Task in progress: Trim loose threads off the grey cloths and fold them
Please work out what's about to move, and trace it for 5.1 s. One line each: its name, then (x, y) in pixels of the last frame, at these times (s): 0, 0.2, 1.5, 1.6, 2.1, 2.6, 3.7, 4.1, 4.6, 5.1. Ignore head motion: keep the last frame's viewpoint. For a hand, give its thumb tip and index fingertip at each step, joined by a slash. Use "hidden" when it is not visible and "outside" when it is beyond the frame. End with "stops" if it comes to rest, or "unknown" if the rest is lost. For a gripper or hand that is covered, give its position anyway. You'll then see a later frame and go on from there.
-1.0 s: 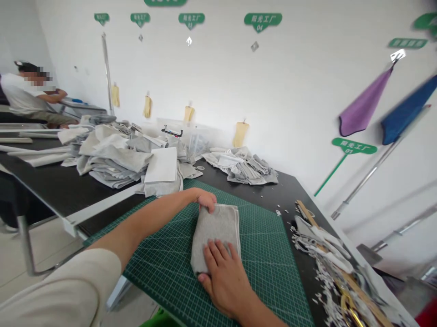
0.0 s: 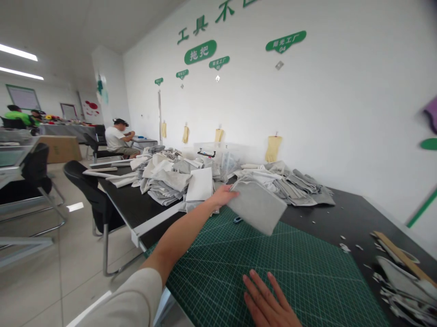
folded light grey cloth: (257, 206) (236, 176) (237, 235) (241, 223) (190, 168) (188, 166) (186, 170) stops
left hand: (240, 193)/(241, 193) (225, 178)/(226, 175) (229, 213)/(232, 210) (227, 205)/(230, 203) (192, 162)/(191, 162) (200, 172)/(193, 169) (242, 217)/(239, 219) stops
right hand: (248, 315)/(244, 296) (242, 326)/(244, 299) (243, 318)/(242, 301) (243, 317)/(241, 302) (243, 317)/(244, 302) (244, 317)/(244, 301) outside/(244, 301) (256, 280)/(251, 266) (266, 220)/(268, 218) (268, 213)/(270, 210)

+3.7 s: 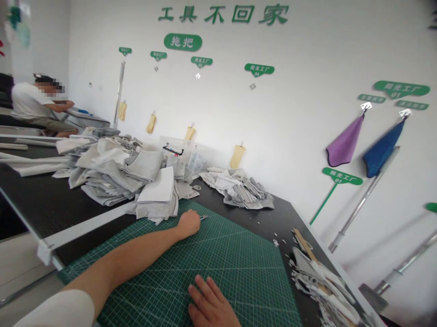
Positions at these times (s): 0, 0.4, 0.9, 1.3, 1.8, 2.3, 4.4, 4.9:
left hand: (201, 219)/(197, 221) (202, 220)/(198, 221) (204, 221)/(199, 219) (203, 221)/(199, 219) (205, 219)/(198, 217) (206, 220)/(199, 217) (205, 220)/(197, 217) (205, 212)/(207, 208)
right hand: outside/(189, 307) (205, 282)/(202, 269) (222, 222)/(224, 220) (224, 215)/(227, 212) (228, 205)/(229, 204) unknown

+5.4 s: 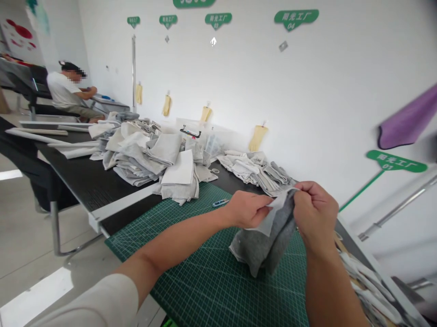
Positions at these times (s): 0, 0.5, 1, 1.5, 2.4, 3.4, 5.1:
grey cloth with white backing: (268, 234) (269, 243) (266, 264) (262, 262) (268, 223) (286, 235) (290, 304)
left hand: (273, 210)/(276, 200) (272, 190)/(281, 192) (290, 239)/(304, 203) (273, 220)/(287, 218) (243, 174)/(247, 170) (231, 181)/(237, 183) (244, 170)/(243, 169)

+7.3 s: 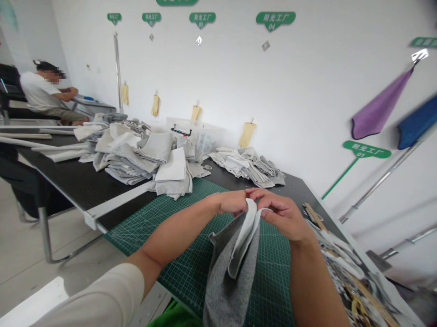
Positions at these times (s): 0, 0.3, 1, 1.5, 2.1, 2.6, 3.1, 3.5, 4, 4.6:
grey cloth with white backing: (234, 265) (234, 263) (238, 264) (233, 265) (232, 268) (229, 268) (231, 267) (242, 263) (253, 250) (253, 250)
left hand: (254, 216)/(257, 214) (261, 211)/(256, 214) (274, 195)/(266, 199) (268, 201)/(257, 208) (267, 207)/(257, 216) (264, 208)/(258, 216) (269, 204)/(267, 207) (275, 225)/(273, 214) (272, 220)/(274, 202) (258, 223)/(270, 216)
right hand: (260, 212)/(258, 214) (263, 210)/(262, 214) (277, 203)/(275, 206) (271, 206)/(269, 208) (266, 208)/(274, 212) (261, 209)/(265, 203) (264, 208)/(267, 215) (282, 200)/(277, 203) (283, 200)/(279, 203) (282, 202)/(281, 207)

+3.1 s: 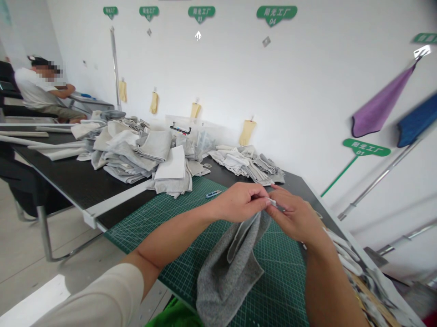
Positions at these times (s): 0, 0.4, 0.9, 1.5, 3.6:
grey cloth with white backing: (232, 265) (243, 261) (254, 248) (254, 248) (277, 206)
left hand: (271, 202)/(268, 205) (277, 224)/(274, 213) (274, 218)/(275, 201) (259, 222)/(271, 214) (259, 158)/(257, 160)
right hand: (266, 206)/(269, 213) (283, 198)/(278, 201) (284, 198)/(280, 201) (284, 200)/(282, 205) (342, 195)/(338, 197)

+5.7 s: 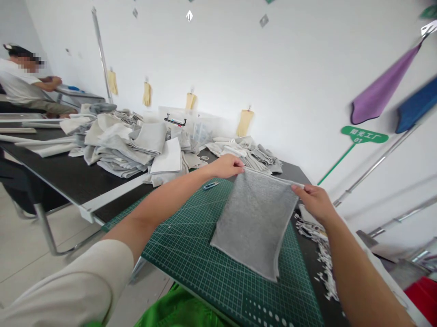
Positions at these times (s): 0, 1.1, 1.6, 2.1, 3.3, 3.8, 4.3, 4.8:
grey cloth with white backing: (254, 221) (251, 225) (255, 211) (256, 210) (255, 223) (251, 219) (253, 216) (261, 224)
left hand: (243, 171)/(243, 173) (223, 227)/(219, 226) (243, 182)/(245, 182) (246, 177)/(248, 175) (224, 221)/(232, 222) (242, 205)/(236, 203) (244, 205)/(240, 206) (266, 212)/(262, 212)
right hand: (290, 188)/(294, 197) (274, 248)/(276, 252) (286, 205)/(289, 213) (288, 191)/(294, 204) (274, 246)/(272, 240) (252, 228)/(254, 219) (249, 228)/(250, 219) (245, 245)/(247, 230)

